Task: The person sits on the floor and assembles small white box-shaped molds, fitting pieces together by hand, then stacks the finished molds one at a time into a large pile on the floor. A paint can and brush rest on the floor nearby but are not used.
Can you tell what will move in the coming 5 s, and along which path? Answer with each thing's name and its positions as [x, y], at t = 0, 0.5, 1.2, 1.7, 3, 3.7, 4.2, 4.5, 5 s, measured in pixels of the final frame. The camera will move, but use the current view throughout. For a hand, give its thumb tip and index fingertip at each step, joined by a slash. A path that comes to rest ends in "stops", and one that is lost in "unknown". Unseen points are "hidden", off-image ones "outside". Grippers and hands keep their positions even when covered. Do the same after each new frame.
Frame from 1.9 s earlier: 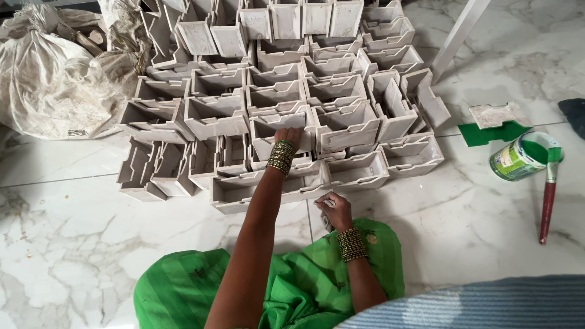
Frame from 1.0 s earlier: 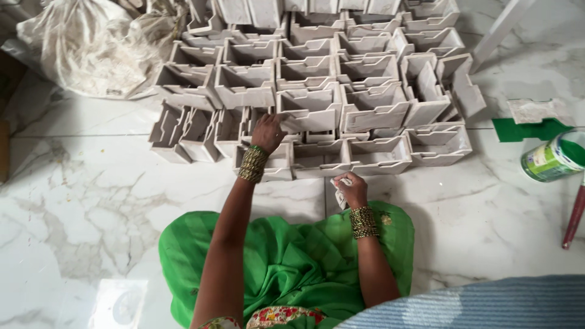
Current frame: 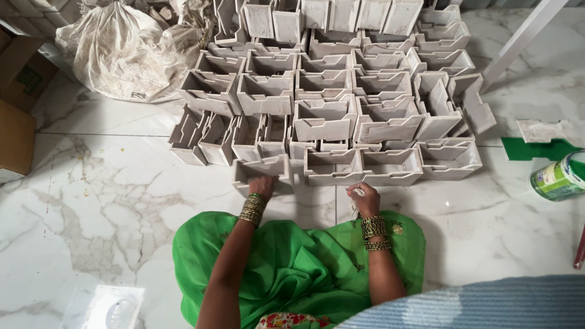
white notched box: [263, 175] [258, 122] [266, 116] [268, 120] [272, 124] stops
white notched box: [334, 167] [334, 167] [334, 167] [334, 167] [334, 167] [334, 167] [336, 171] [337, 172] [292, 197]
small crumpled white rag: [355, 199] [357, 203] [354, 205] [354, 205] [349, 208] [344, 209] [347, 207] stops
left hand: [277, 174]/[283, 172] [274, 123]/[278, 128] [280, 123]/[283, 123] [282, 121]/[283, 110] [317, 204]/[324, 196] [315, 209]/[326, 201] [345, 174]/[351, 160] [342, 174]/[342, 175] [301, 196]/[302, 187]
right hand: [344, 187]/[347, 184] [346, 189]/[349, 186] [345, 194]/[346, 191] [344, 192]/[345, 190] [336, 211]/[338, 205] [330, 213]/[334, 206] [331, 206]/[338, 202] [337, 203]/[342, 197] [335, 208]/[338, 205]

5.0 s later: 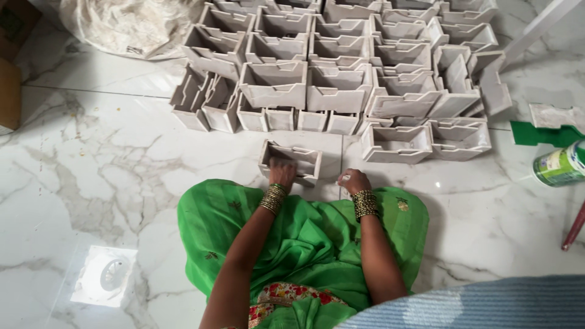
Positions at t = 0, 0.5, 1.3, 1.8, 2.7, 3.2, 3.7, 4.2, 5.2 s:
white notched box: [292, 164] [308, 152] [318, 161] stops
small crumpled white rag: [345, 178] [347, 177] [347, 160] [346, 158] [346, 149] [337, 182] [347, 158] stops
left hand: [297, 166]/[299, 157] [319, 166]/[314, 159] [342, 166]/[339, 164] [346, 170]/[348, 152] [345, 171]/[347, 154] [351, 166]/[356, 161] [345, 170]/[349, 152] stops
right hand: [331, 180]/[335, 177] [332, 175]/[337, 171] [339, 151]/[342, 147] [341, 154]/[342, 153] [340, 147]/[340, 147] [328, 178]/[330, 176] [339, 153]/[339, 153] stops

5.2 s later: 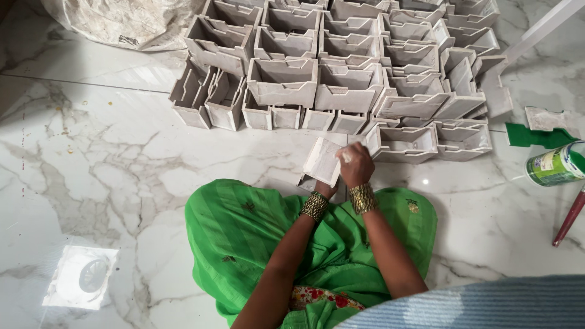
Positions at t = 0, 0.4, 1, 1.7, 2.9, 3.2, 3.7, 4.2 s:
small crumpled white rag: [345, 156] [334, 168] [334, 183] [318, 170] [346, 131] [329, 151] [329, 148] [316, 156]
left hand: [343, 169]/[346, 150] [351, 170]/[346, 154] [349, 173]/[350, 156] [354, 163]/[350, 148] [339, 164]/[346, 146] [345, 167]/[345, 145] [341, 168]/[344, 154] [349, 158]/[345, 148]
right hand: [337, 152]/[339, 152] [328, 163]/[328, 165] [328, 177]/[328, 178] [315, 166]/[315, 166] [342, 135]/[347, 120] [323, 165]/[333, 148] [318, 151]/[320, 144] [309, 156]/[309, 152]

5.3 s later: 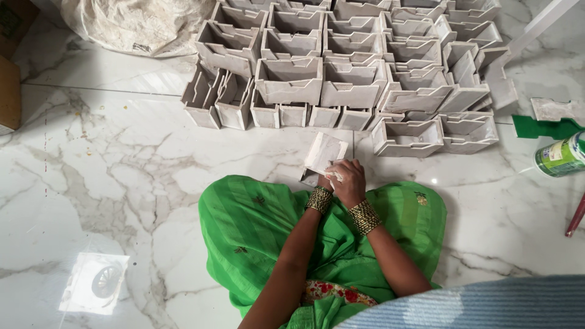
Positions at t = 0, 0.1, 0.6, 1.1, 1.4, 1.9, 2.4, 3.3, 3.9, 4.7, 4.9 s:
white notched box: [324, 156] [324, 156] [321, 157] [320, 156] [320, 156] [319, 156] [310, 152] [302, 145] [304, 161] [304, 155] [303, 156]
small crumpled white rag: [335, 176] [341, 169] [335, 166] [344, 143] [334, 171] [349, 154] [337, 166] [332, 168] [337, 163] [330, 180] [337, 161]
left hand: [347, 155]/[349, 154] [345, 157]/[346, 149] [341, 156]/[343, 152] [344, 158]/[343, 147] [345, 161]/[345, 149] [345, 158]/[339, 145] [329, 161]/[327, 155] [308, 151]/[304, 147] [291, 148]/[285, 144] [298, 140]/[293, 142] [299, 139]/[292, 139]
right hand: [328, 172]/[326, 169] [332, 164]/[333, 160] [328, 161]/[329, 157] [338, 137]/[339, 134] [328, 165]/[328, 162] [341, 141]/[343, 138] [334, 146]/[339, 138] [330, 153]/[333, 141] [333, 155]/[336, 145] [320, 172]/[322, 166] [330, 151]/[331, 145]

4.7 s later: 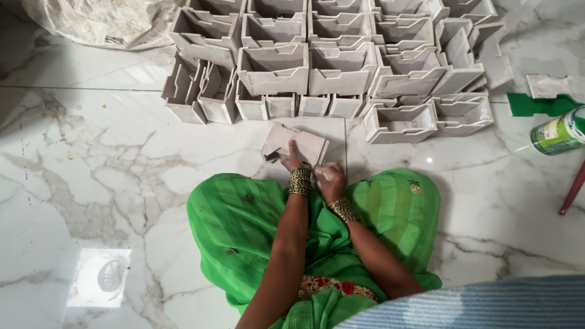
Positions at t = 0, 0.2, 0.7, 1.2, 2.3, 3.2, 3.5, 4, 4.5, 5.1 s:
white notched box: [295, 146] [294, 147] [296, 147] [295, 147] [306, 150] [297, 154] [298, 157] [297, 158] [301, 160] [303, 159]
small crumpled white rag: [323, 172] [329, 152] [323, 180] [332, 154] [321, 160] [319, 148] [321, 151] [319, 144] [320, 141] [334, 171]
left hand: [288, 131]/[283, 132] [289, 130]/[282, 130] [288, 132]/[280, 131] [289, 131]/[283, 131] [306, 131]/[298, 140] [305, 127]/[300, 136] [307, 132]/[303, 142] [308, 133]/[304, 143] [313, 137]/[309, 145] [314, 132]/[308, 142]
right hand: [313, 164]/[314, 157] [321, 141]/[323, 135] [315, 170]/[314, 167] [322, 144]/[324, 138] [313, 158]/[313, 153] [309, 144]/[309, 141] [311, 147]/[311, 145] [310, 140]/[308, 139] [309, 137]/[309, 135] [323, 163]/[324, 158]

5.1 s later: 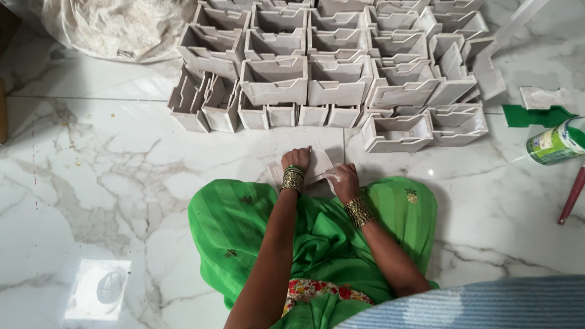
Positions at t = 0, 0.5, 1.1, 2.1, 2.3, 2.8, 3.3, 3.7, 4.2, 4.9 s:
white notched box: [303, 167] [292, 152] [302, 158] [293, 153] [292, 154] [278, 159] [309, 160] [309, 162] stops
small crumpled white rag: [333, 178] [336, 172] [329, 168] [345, 163] [348, 163] [344, 165] [344, 165] [335, 163] [331, 157] [333, 171]
left hand: [313, 141]/[308, 152] [256, 138]/[281, 135] [270, 132]/[293, 140] [310, 129]/[299, 129] [308, 138]/[301, 131] [304, 145]/[286, 133] [313, 141]/[300, 145] [311, 143]/[300, 150] [310, 143]/[301, 153] [311, 143]/[303, 156]
right hand: [322, 171]/[323, 166] [329, 158]/[330, 153] [322, 160]/[321, 156] [339, 144]/[341, 139] [342, 143]/[344, 139] [340, 143]/[342, 138] [339, 149]/[342, 143] [325, 162]/[326, 156] [319, 153]/[321, 151] [323, 169]/[324, 164]

